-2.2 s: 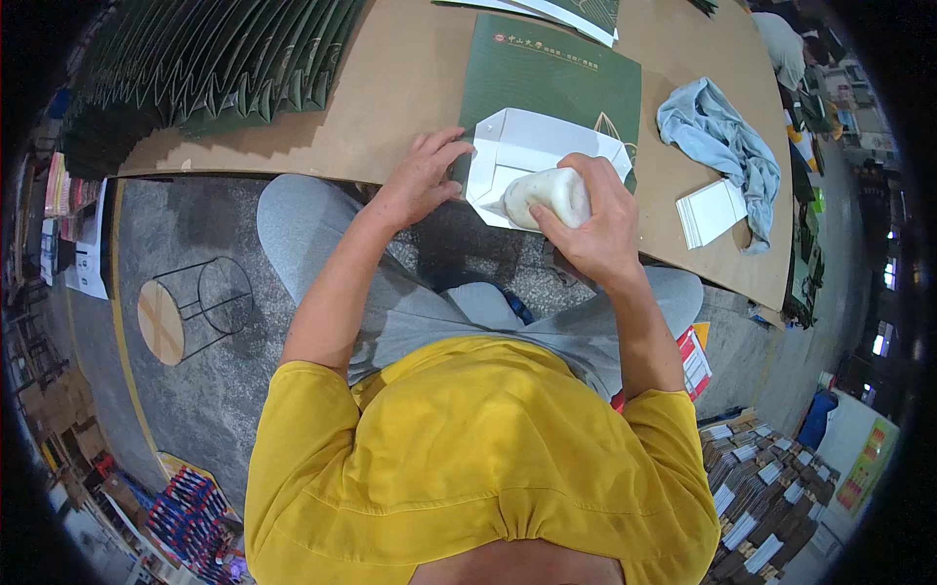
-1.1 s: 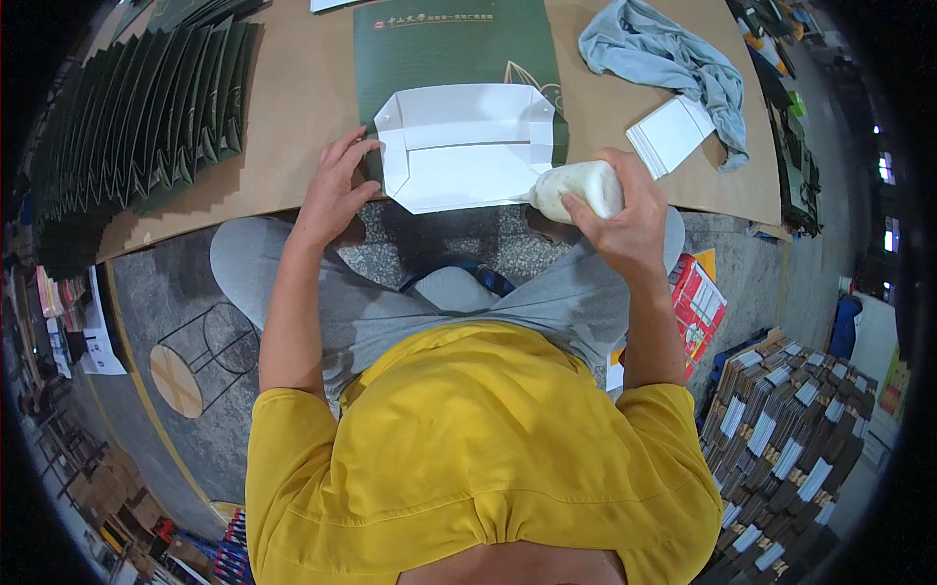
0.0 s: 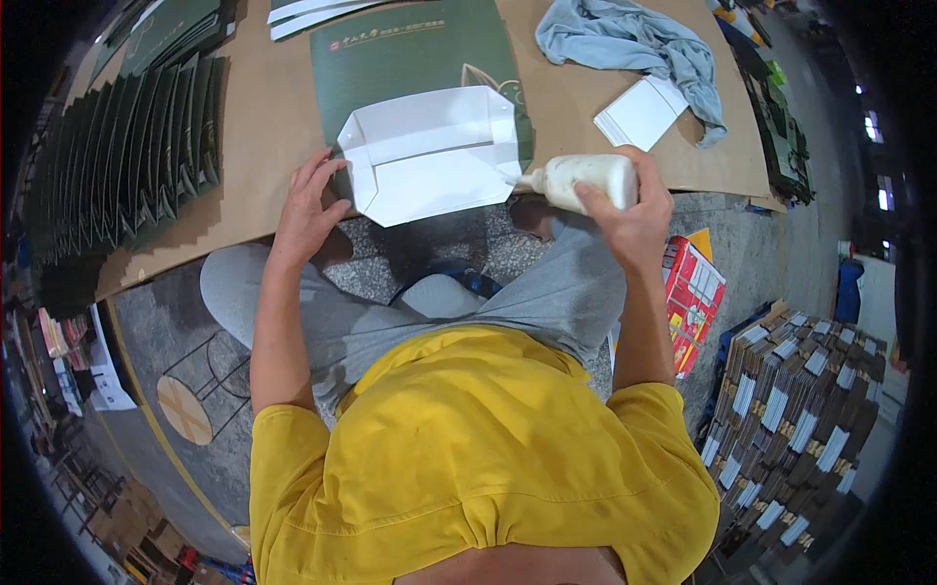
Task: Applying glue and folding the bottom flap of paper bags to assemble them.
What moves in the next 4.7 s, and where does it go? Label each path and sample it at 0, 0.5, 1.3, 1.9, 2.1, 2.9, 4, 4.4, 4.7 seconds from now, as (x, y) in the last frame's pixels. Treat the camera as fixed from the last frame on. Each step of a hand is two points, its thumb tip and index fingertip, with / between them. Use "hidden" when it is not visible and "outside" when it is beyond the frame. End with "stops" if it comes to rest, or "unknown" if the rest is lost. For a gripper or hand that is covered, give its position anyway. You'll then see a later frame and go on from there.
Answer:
white glue bottle: (586, 183) (669, 110) (646, 95) stops
green paper bag: (422, 105) (420, 103) (415, 105) (414, 99) (411, 94) (415, 92) (342, 79) (217, 95) (230, 98)
green paper bag: (319, 9) (319, 9) (319, 9) (319, 9) (319, 9) (319, 9) (319, 9) (319, 9) outside
left hand: (340, 206)/(340, 162) (330, 196)/(332, 168) (327, 170)/(329, 137) (367, 203)/(353, 172) (372, 177)/(353, 174) (387, 166)/(355, 159) (213, 127)/(208, 116) (204, 127)/(200, 112) (227, 126)/(216, 101)
right hand: (583, 186)/(613, 156) (671, 116)/(670, 117) (518, 126)/(508, 105) (505, 175)/(504, 139) (494, 156)/(504, 137) (475, 150)/(511, 127) (423, 118)/(463, 69) (216, 161)/(243, 124) (398, 6)/outside

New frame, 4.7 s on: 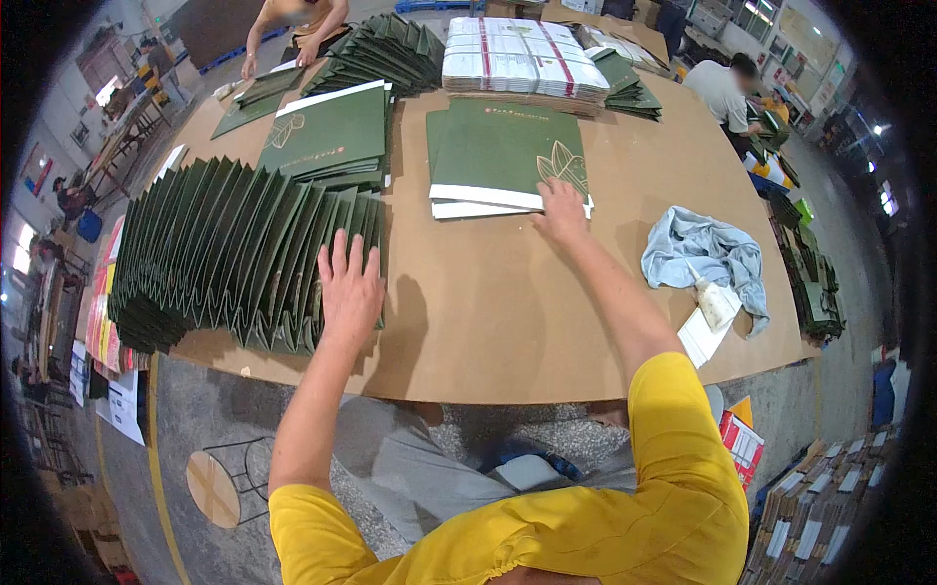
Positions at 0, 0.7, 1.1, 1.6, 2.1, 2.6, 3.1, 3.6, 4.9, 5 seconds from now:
green paper bag: (508, 158) (542, 231) (552, 334) (543, 331) (579, 325) (541, 343) (537, 346) (538, 341) (532, 326) (536, 321)
left hand: (371, 281)/(366, 254) (408, 297)/(408, 274) (486, 269)/(474, 250) (481, 249)/(470, 247) (504, 232)/(502, 239) (472, 271)/(462, 263) (495, 314)/(467, 286) (510, 369)/(480, 336) (506, 285)/(488, 246) (518, 279)/(489, 238)
right hand: (526, 209)/(535, 188) (625, 295)/(619, 285) (604, 403)/(609, 371) (585, 396)/(595, 356) (648, 333)/(662, 282) (575, 351)/(600, 306) (572, 310)/(603, 275) (581, 296)/(608, 274) (562, 263)/(584, 239) (559, 265)/(586, 236)

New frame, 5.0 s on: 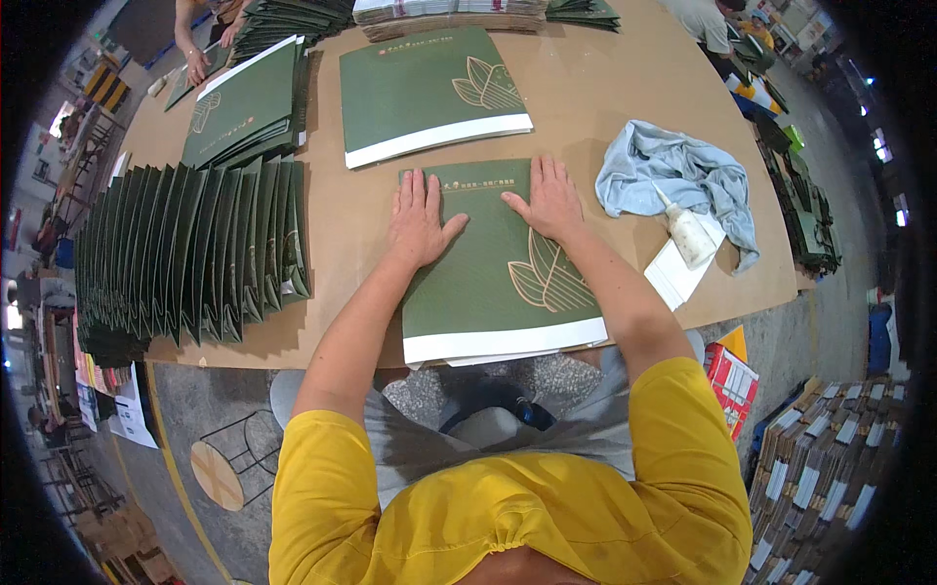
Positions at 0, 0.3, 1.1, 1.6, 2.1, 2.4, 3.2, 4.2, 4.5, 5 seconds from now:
green paper bag: (490, 260) (488, 256) (487, 253) (489, 251) (492, 257) (492, 257) (493, 229) (497, 239) stops
left hand: (463, 217)/(428, 175) (456, 211)/(426, 172) (436, 308)/(425, 272) (395, 326)/(410, 307) (400, 333)/(414, 307) (400, 325)/(410, 308) (397, 300)/(401, 289) (407, 299)/(410, 293) (413, 289)/(414, 277) (421, 281)/(415, 281)
right hand: (508, 196)/(540, 161) (521, 303)/(553, 251) (538, 287)/(552, 251) (593, 303)/(572, 288) (594, 307)/(574, 293) (593, 297)/(574, 292) (597, 273)/(580, 267) (431, 307)/(428, 296) (440, 307)/(433, 281) (444, 335)/(437, 320)

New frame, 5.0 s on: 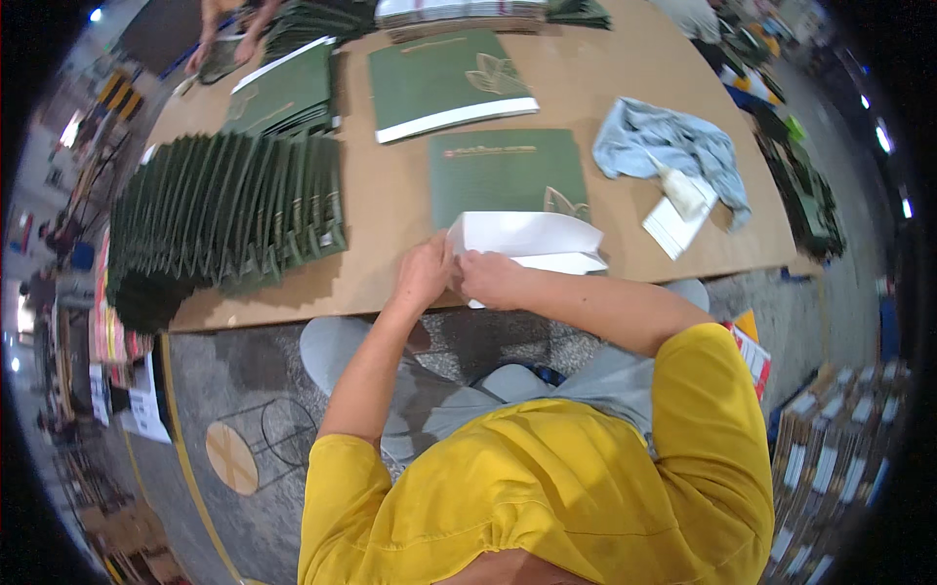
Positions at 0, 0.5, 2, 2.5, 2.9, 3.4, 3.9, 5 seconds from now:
left hand: (449, 239)/(442, 242) (445, 242)/(436, 236) (509, 242)/(497, 217) (501, 267)/(464, 231) (435, 253)/(440, 233) (442, 260)/(435, 246) (446, 249)/(443, 238) (460, 318)/(464, 278)
right hand: (469, 292)/(462, 279) (600, 242)/(594, 250) (555, 247)/(565, 227) (530, 266)/(554, 218) (578, 233)/(570, 218) (575, 239)/(574, 224) (575, 237)/(571, 228) (573, 311)/(561, 268)

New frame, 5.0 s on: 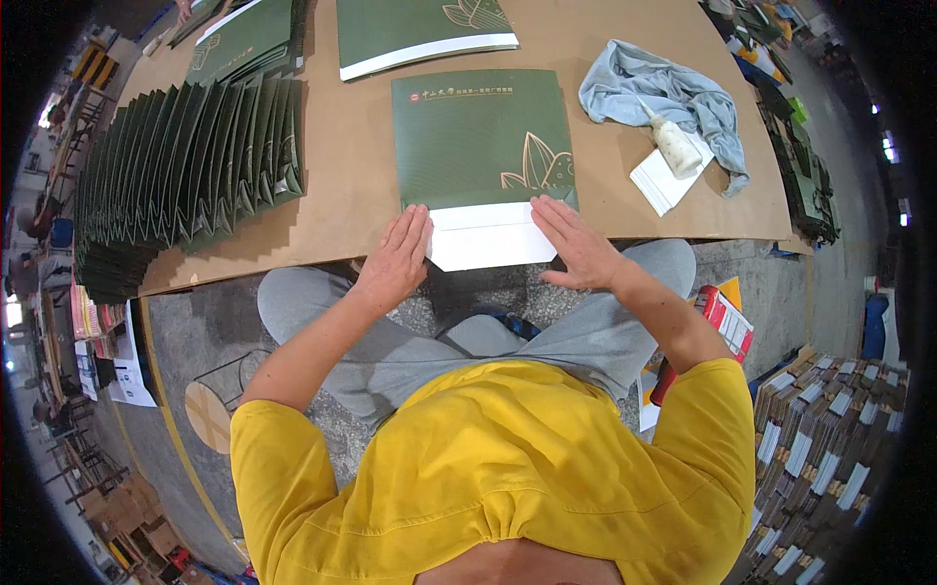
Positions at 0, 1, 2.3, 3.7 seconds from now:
white glue bottle: (675, 148) (675, 148) (675, 148) (466, 185)
green paper bag: (485, 164) (483, 157) (483, 144) (486, 138)
left hand: (427, 265)/(430, 222) (435, 252)/(436, 221) (459, 206)/(451, 168) (425, 185)/(423, 180)
right hand: (549, 261)/(537, 214) (563, 250)/(556, 221) (485, 211)/(491, 165) (483, 200)/(487, 145)

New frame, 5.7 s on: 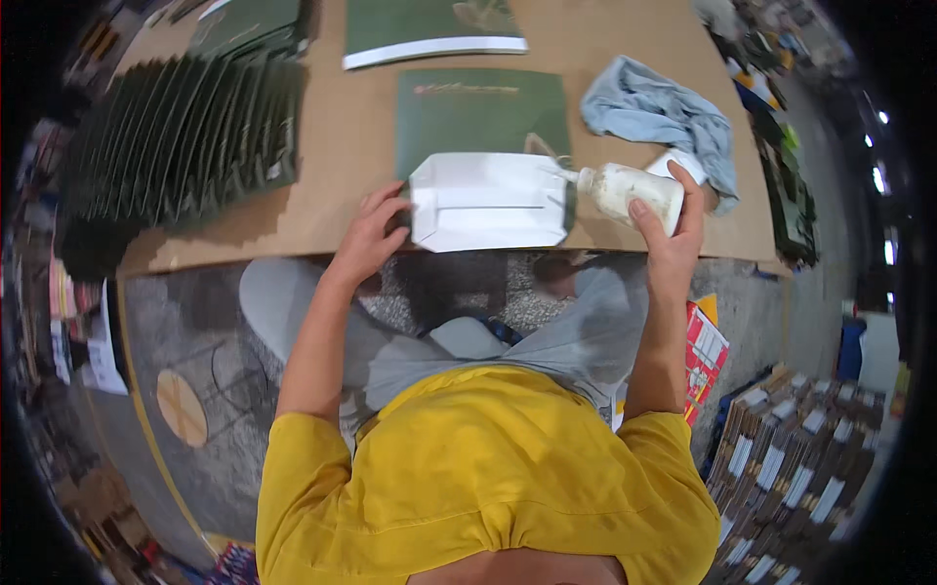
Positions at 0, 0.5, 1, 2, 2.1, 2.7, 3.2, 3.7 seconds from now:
white glue bottle: (632, 196) (457, 220) (484, 240) (594, 251) (603, 251) (604, 252) (694, 198) (670, 167)
right hand: (634, 201)/(668, 167) (460, 228)/(466, 180) (484, 247)/(491, 204) (593, 254)/(614, 221) (602, 253)/(625, 221) (604, 252)/(628, 222) (707, 202)/(715, 203) (671, 169)/(702, 173)

